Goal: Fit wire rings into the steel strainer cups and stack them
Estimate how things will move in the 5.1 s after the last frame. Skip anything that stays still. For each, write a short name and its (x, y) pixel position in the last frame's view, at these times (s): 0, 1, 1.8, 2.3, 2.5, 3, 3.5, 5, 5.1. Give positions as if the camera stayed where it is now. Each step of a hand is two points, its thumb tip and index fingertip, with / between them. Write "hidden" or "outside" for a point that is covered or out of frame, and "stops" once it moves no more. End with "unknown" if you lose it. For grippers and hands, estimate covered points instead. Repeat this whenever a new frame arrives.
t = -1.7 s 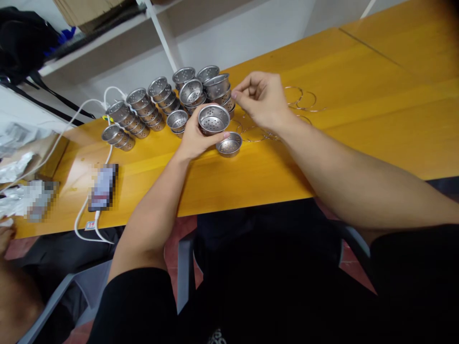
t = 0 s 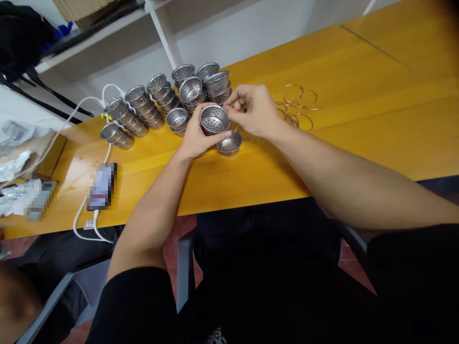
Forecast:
thin wire ring: (222, 109) (220, 111) (222, 112) (218, 116) (218, 115) (216, 117) hidden hidden hidden
left hand: (226, 142)/(217, 106) (227, 141)/(216, 109) (233, 143)/(219, 108) (224, 139)/(218, 107) (226, 138)/(220, 107) (225, 138)/(218, 108) (221, 132)/(211, 101) (216, 133)/(209, 118) (215, 132)/(207, 119)
right hand: (206, 110)/(220, 109) (209, 116)/(227, 112) (208, 116)/(227, 111) (210, 129)/(225, 115) (212, 121)/(227, 114) (204, 130)/(225, 116) (212, 125)/(221, 113) (217, 125)/(222, 125) (215, 125)/(221, 126)

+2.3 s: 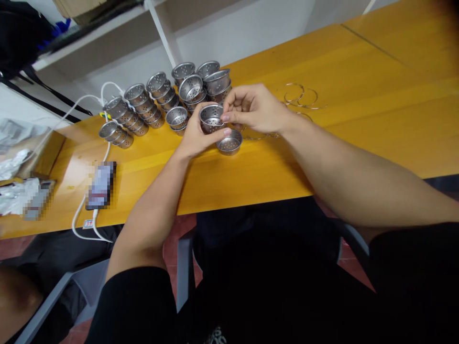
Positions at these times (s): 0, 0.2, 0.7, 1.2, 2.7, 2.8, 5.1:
left hand: (224, 137)/(218, 106) (226, 137)/(220, 106) (226, 136)/(218, 107) (222, 130)/(211, 100) (216, 132)/(209, 117) (214, 131)/(207, 117) (206, 131)/(208, 124)
right hand: (211, 127)/(226, 113) (213, 119)/(228, 112) (205, 128)/(225, 114) (212, 124)/(222, 112) (217, 123)/(222, 124) (216, 124)/(221, 125) unknown

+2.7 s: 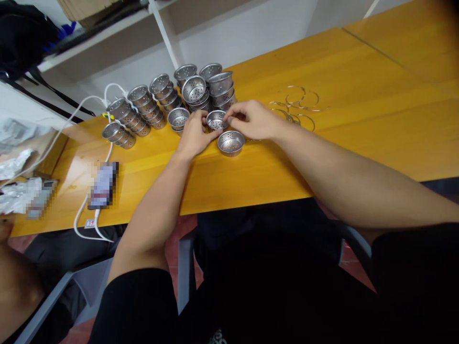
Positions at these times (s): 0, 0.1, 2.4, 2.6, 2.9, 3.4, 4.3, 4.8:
stack of steel strainer cups: (211, 71) (211, 71) hidden hidden (222, 68) (238, 65) (273, 59) (273, 59)
left hand: (217, 133)/(211, 118) (216, 132)/(209, 119) (208, 132)/(210, 125) (207, 132)/(208, 127) (209, 132)/(209, 126) (209, 131)/(209, 127) (212, 132)/(213, 126) (208, 120)/(208, 119)

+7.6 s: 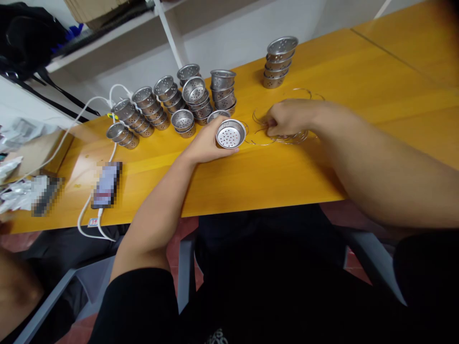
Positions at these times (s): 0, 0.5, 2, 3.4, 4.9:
perforated steel strainer cup: (230, 135) (230, 134) (221, 122) (231, 125) (226, 123)
thin wire ring: hidden (273, 106) (258, 97) (233, 114) (230, 122)
left hand: (235, 153)/(233, 123) (236, 153)/(232, 123) (238, 140)/(224, 108) (244, 148)/(230, 108) (238, 140)/(230, 112)
right hand: (270, 130)/(273, 132) (276, 108)/(278, 101) (257, 90)/(256, 92) (221, 114)/(229, 113) (227, 135)/(236, 122)

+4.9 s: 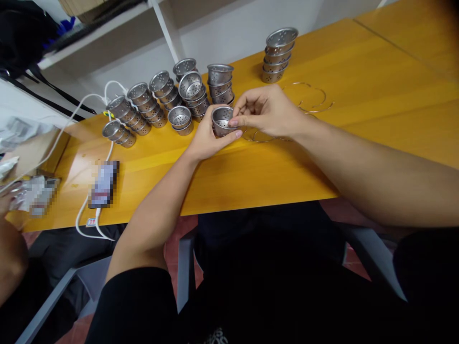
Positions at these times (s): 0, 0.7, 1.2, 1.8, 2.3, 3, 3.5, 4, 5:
perforated steel strainer cup: (224, 120) (219, 116) (234, 87) (219, 108) (217, 111) (214, 107) stops
left hand: (236, 138)/(227, 108) (235, 130)/(222, 100) (228, 134)/(212, 110) (227, 130)/(212, 108) (218, 122)/(206, 116) (223, 130)/(209, 139) (224, 133)/(215, 139) (224, 133)/(217, 138) (240, 134)/(229, 103)
right hand: (224, 132)/(234, 119) (224, 138)/(222, 128) (234, 105)/(238, 100) (219, 122)/(222, 114) (221, 127)/(223, 104) (274, 58)/(288, 32) (267, 68)/(282, 53) (268, 71)/(301, 22) (240, 96)/(247, 63)

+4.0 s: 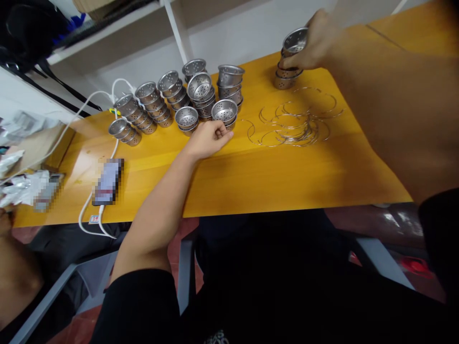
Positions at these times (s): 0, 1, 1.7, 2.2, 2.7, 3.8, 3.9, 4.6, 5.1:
perforated steel strainer cup: hidden (234, 121) (234, 120) (235, 122) (234, 124) (227, 112) (227, 117) (229, 120) (234, 123)
perforated steel strainer cup: hidden (273, 80) (269, 96) stops
stack of steel strainer cups: (291, 59) hidden (294, 69) stops
thin wire ring: hidden hidden hidden hidden (277, 126) (253, 99) (253, 97) (241, 108) (239, 111)
left hand: (230, 135)/(223, 140) (247, 137)/(237, 105) (245, 136)/(236, 104) (245, 139)/(236, 107) (238, 145)/(233, 107) (234, 137)/(225, 96) (236, 137)/(226, 98) (244, 142)/(232, 102) (245, 141)/(235, 107)
right hand: (277, 74)/(314, 25) (249, 98)/(257, 65) (269, 103)/(274, 88) (287, 134)/(284, 131) (283, 126)/(285, 129) (258, 102)/(256, 99) (252, 101)/(254, 99) (228, 114)/(240, 115) (229, 112)/(239, 113)

